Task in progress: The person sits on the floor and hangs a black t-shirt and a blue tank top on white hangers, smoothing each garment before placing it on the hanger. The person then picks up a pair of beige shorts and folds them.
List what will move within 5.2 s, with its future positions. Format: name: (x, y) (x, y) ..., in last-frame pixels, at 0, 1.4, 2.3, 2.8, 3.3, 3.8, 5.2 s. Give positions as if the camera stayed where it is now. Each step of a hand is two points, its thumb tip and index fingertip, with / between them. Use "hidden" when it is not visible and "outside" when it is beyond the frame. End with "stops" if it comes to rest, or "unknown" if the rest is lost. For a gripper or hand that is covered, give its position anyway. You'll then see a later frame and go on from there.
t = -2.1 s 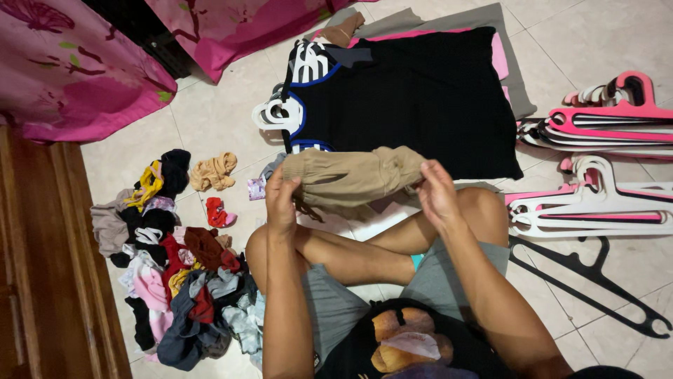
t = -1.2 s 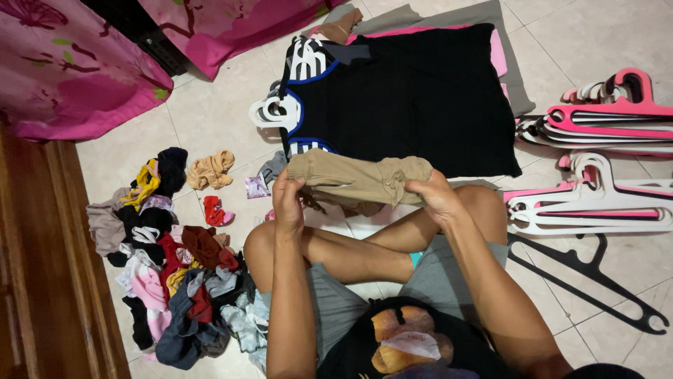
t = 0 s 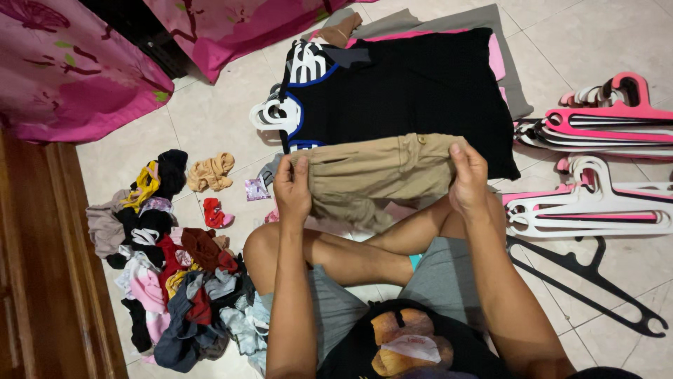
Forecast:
beige shorts: (373, 175) (375, 179) (388, 179) (378, 176) (385, 197) (396, 188) (390, 172)
left hand: (304, 159)/(308, 157) (324, 165)/(316, 154) (351, 190)/(342, 181) (345, 163)/(340, 153) (387, 177)/(374, 158) (361, 202)/(349, 187) (332, 182)/(324, 156)
right hand: (451, 146)/(443, 144) (448, 148)/(446, 148) (403, 161)/(405, 147) (414, 159)/(427, 127) (389, 182)/(384, 167) (427, 155)/(423, 146) (451, 147)/(446, 147)

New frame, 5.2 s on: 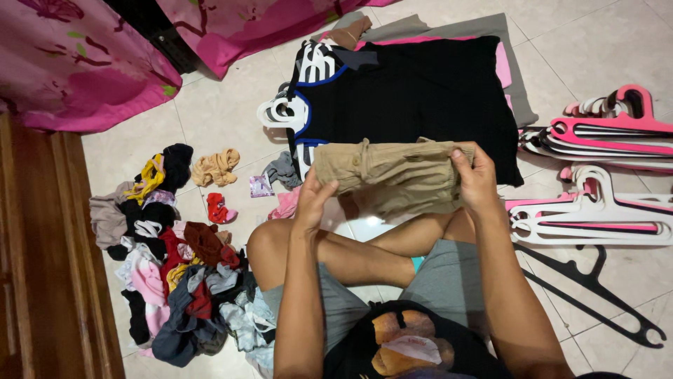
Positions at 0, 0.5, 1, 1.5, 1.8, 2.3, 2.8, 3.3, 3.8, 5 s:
beige shorts: (393, 174) (391, 179) (387, 178) (387, 183) (387, 188) (383, 190) (384, 187) (413, 189) (412, 189) (443, 203)
left hand: (336, 182)/(328, 156) (322, 167)/(321, 154) (312, 164)/(310, 148) (316, 177)/(319, 162) (327, 178)/(333, 173) (312, 160)/(317, 170) (292, 179)/(314, 179) (394, 223)/(406, 237) (369, 208)/(368, 206) (398, 227)/(402, 213)
right hand: (454, 151)/(449, 151) (452, 150)/(447, 154) (446, 153)/(438, 150) (446, 153)/(439, 154) (445, 156)/(439, 156) (434, 157)/(428, 162) (447, 167)/(433, 159) (459, 164)/(446, 158) (474, 165)/(463, 156) (515, 147)/(508, 159)

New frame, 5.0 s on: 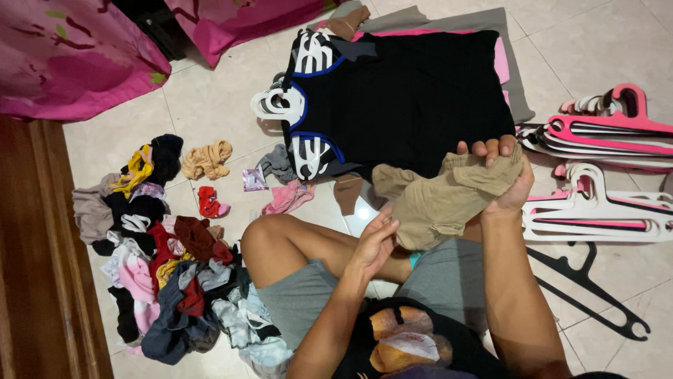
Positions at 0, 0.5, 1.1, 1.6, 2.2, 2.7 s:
beige shorts: (442, 198) (437, 208) (421, 199) (393, 202) (358, 194) (387, 199)
left hand: (396, 222)/(401, 208) (379, 204)/(379, 188) (359, 192)/(358, 171) (386, 180)/(386, 163) (329, 176)/(318, 148) (382, 175)/(373, 167)
right hand: (515, 142)/(507, 154) (496, 150)/(492, 162) (452, 174)/(442, 164) (396, 186)/(400, 163) (392, 185)/(388, 175) (404, 185)/(405, 178)

